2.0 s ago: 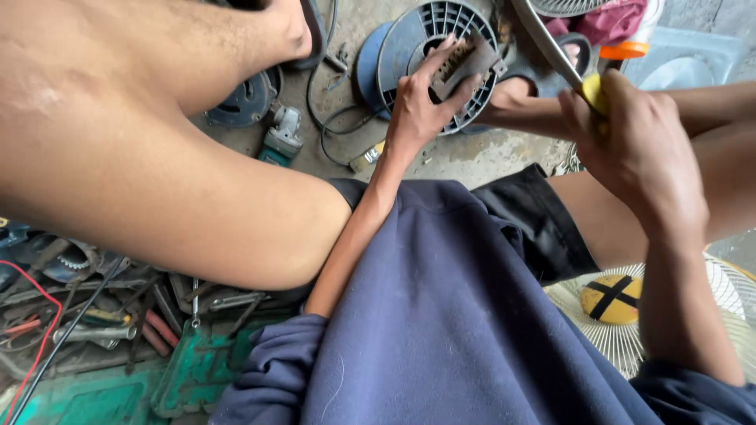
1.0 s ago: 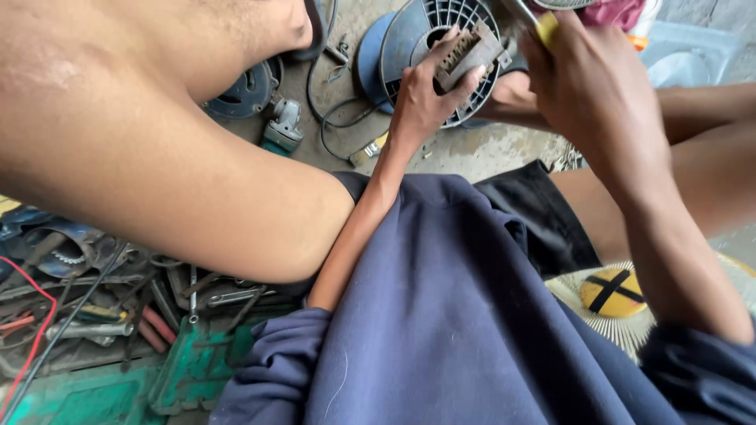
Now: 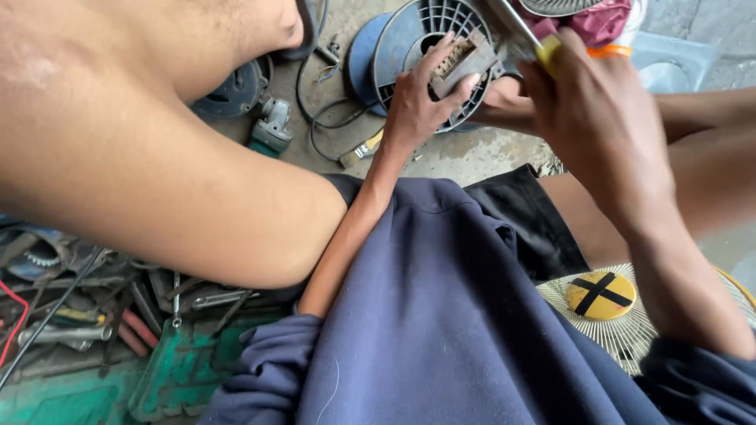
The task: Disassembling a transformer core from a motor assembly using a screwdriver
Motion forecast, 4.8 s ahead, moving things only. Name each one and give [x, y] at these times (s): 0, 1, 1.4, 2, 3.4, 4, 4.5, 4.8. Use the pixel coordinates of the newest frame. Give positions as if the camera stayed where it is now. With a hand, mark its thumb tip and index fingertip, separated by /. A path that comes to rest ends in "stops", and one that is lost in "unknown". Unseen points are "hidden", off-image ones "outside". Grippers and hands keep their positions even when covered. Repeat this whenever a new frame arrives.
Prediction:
wire brush with yellow handle: [528, 34] [534, 32] [535, 71] [514, 79] [526, 60] [558, 44] [582, 44] [556, 53]
right hand: [529, 67]/[561, 78] [535, 54]/[564, 69] [547, 98]/[577, 110] [514, 103]/[540, 94] [532, 93]/[556, 107] [554, 62]/[567, 57] [568, 59]/[597, 81] [523, 24]/[538, 30]

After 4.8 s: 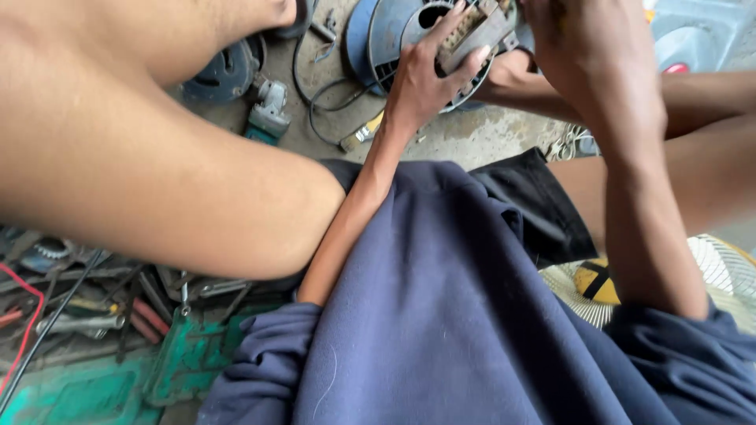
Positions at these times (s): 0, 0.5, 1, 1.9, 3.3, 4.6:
wire brush with yellow handle: [568, 28] [529, 43] outside [519, 3] [549, 4] [568, 46]
right hand: outside/[549, 2] [526, 72]/[547, 86] outside [507, 18]/[529, 28] [530, 5]/[549, 17] [570, 76]/[597, 103]

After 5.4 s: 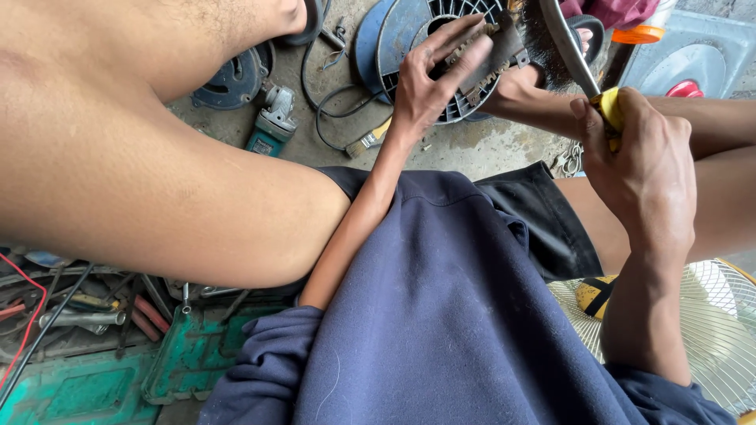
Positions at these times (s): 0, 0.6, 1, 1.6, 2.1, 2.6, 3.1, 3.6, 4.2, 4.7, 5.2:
wire brush with yellow handle: [581, 73] [577, 73] [576, 74] [577, 75] [576, 75] [575, 74] [548, 40] [569, 44] [540, 15] [539, 57] [558, 15]
left hand: [481, 57]/[480, 22] [450, 35]/[467, 19] [455, 34]/[470, 20] [458, 35]/[472, 19] [464, 34]/[471, 20] [445, 34]/[471, 18] [500, 82]/[466, 21] [491, 64]/[477, 23] [493, 67]/[475, 29] [486, 70]/[466, 20] [494, 67]/[479, 27]
right hand: [585, 106]/[608, 135] [579, 107]/[605, 138] [577, 106]/[603, 140] [577, 106]/[607, 141] [577, 106]/[606, 143] [579, 107]/[607, 142] [540, 64]/[559, 84] [570, 72]/[593, 85] [528, 31]/[553, 49] [536, 86]/[557, 106] [546, 31]/[564, 47]

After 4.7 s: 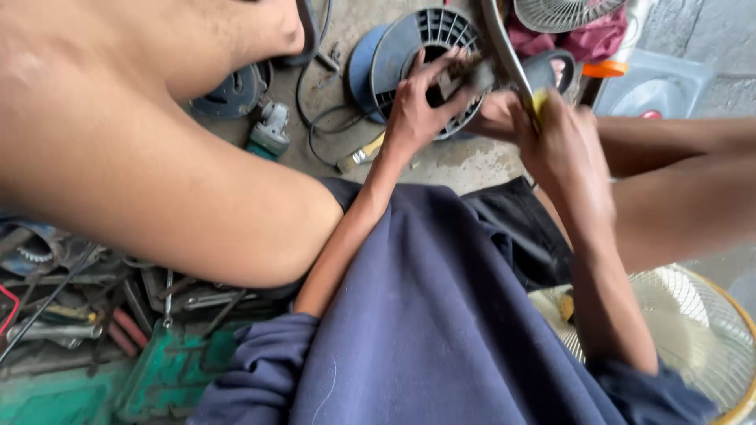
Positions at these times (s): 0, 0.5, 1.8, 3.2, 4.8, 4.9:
wire brush with yellow handle: [520, 80] [535, 44] [528, 48] [504, 47] hidden [523, 78]
right hand: [517, 105]/[537, 124] [525, 57]/[541, 72] [518, 58]/[534, 75] [494, 57]/[516, 72] [504, 56]/[520, 73] [498, 62]/[511, 68]

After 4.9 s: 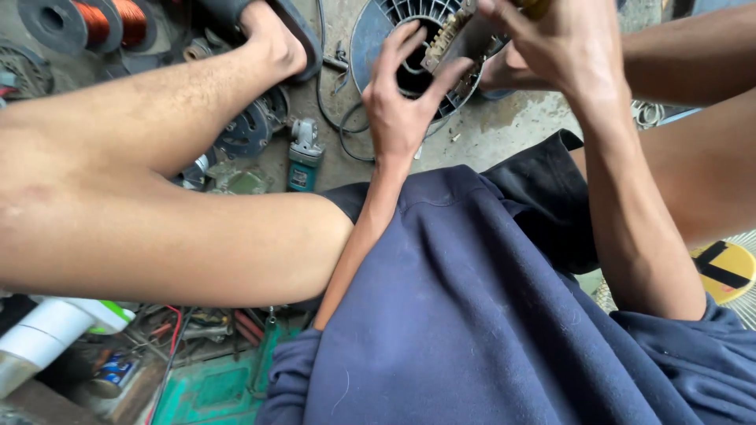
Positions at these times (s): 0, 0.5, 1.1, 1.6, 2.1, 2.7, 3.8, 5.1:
wire brush with yellow handle: [532, 6] outside outside outside [496, 24] outside outside outside
small metal transformer core: [461, 41] [467, 34] [461, 43] [438, 38] [439, 50] [438, 46] [439, 46] [433, 45]
left hand: [458, 65]/[413, 26] [462, 77]/[456, 89] [444, 73]/[452, 92] [484, 91]/outside [412, 35]/[411, 15] [402, 12]/[431, 12] [485, 86]/outside [470, 61]/[416, 16]
right hand: [492, 1]/outside outside outside [495, 15]/[519, 28] [503, 63]/[525, 82] [475, 34]/[493, 51] [530, 30]/[552, 64] outside/[459, 6]

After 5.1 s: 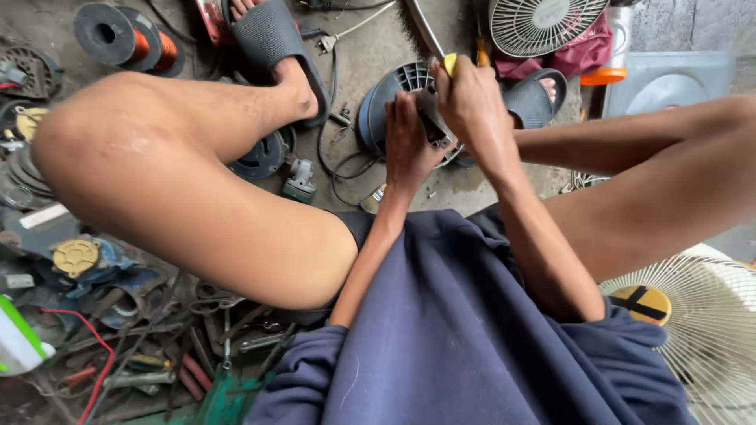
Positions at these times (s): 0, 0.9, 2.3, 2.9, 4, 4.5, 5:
wire brush with yellow handle: [435, 47] [455, 108] [464, 103] [491, 155] [498, 59] [549, 67] [554, 69]
small metal transformer core: [432, 119] [438, 130] [439, 125] [436, 117] [440, 118] [450, 124] [442, 103]
right hand: [442, 76]/[462, 92] [458, 119]/[479, 128] [464, 121]/[485, 140] [501, 186]/[521, 198] [499, 81]/[517, 102] [551, 84]/[568, 114] [552, 82]/[568, 111]

